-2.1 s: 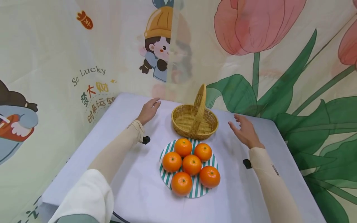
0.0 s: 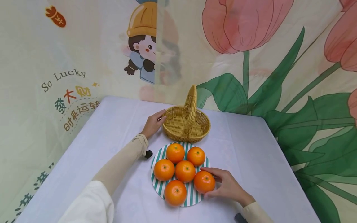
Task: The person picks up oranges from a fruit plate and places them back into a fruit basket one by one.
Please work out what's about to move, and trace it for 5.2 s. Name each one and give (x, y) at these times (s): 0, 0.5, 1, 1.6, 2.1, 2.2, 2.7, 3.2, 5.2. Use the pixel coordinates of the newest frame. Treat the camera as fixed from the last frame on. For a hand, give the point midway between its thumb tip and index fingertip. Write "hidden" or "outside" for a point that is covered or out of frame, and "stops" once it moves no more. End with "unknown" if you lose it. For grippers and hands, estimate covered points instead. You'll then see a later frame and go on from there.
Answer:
orange: (204, 181) (210, 176) (211, 139) (199, 115) (186, 108) (184, 108) (177, 109) (177, 113) (175, 119)
right hand: (202, 182) (207, 175) (210, 139) (195, 115) (185, 107) (184, 106) (175, 109) (175, 113) (176, 116)

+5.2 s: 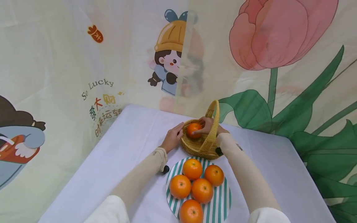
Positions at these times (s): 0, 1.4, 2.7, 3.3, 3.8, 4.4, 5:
orange: (214, 175) (214, 175) (217, 175) (228, 151) (221, 135) (217, 132) (212, 131)
right hand: (196, 127) (220, 167) (216, 173) (228, 151) (221, 134) (216, 130) (212, 130)

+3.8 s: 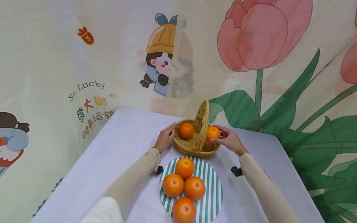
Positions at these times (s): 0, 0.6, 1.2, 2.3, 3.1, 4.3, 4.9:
orange: (212, 134) (209, 131) (204, 131) (202, 133) stops
right hand: (212, 133) (207, 130) (204, 130) (201, 131) (201, 132) (205, 175) (196, 185)

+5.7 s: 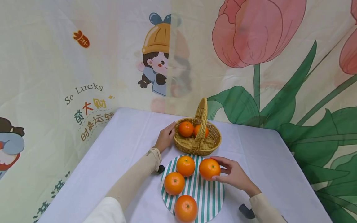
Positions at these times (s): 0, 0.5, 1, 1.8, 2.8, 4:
orange: (210, 169) (216, 141) (206, 133) (189, 136) (186, 139) (187, 139)
right hand: (210, 167) (218, 140) (207, 132) (189, 133) (186, 138) (208, 138)

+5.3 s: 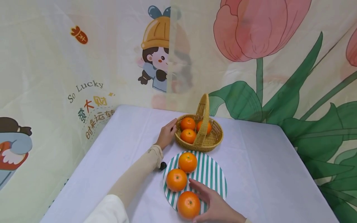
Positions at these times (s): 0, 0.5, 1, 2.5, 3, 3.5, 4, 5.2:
orange: (189, 205) (188, 203) (191, 204) (213, 131) (209, 132) (207, 135) (206, 138) (207, 139)
right hand: (188, 196) (185, 200) (189, 201) (213, 131) (208, 132) (206, 134) (204, 137) (207, 137)

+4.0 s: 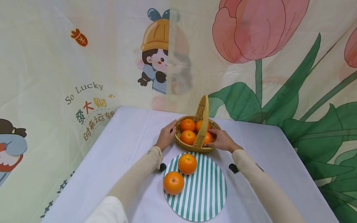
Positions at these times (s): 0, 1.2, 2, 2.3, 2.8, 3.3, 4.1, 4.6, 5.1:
orange: (187, 164) (187, 164) (187, 164) (187, 164) (187, 164) (187, 164) (188, 164) (200, 159) (214, 149)
right hand: (204, 138) (207, 138) (211, 149) (205, 156) (190, 162) (184, 163) (184, 164) (197, 159) (211, 149)

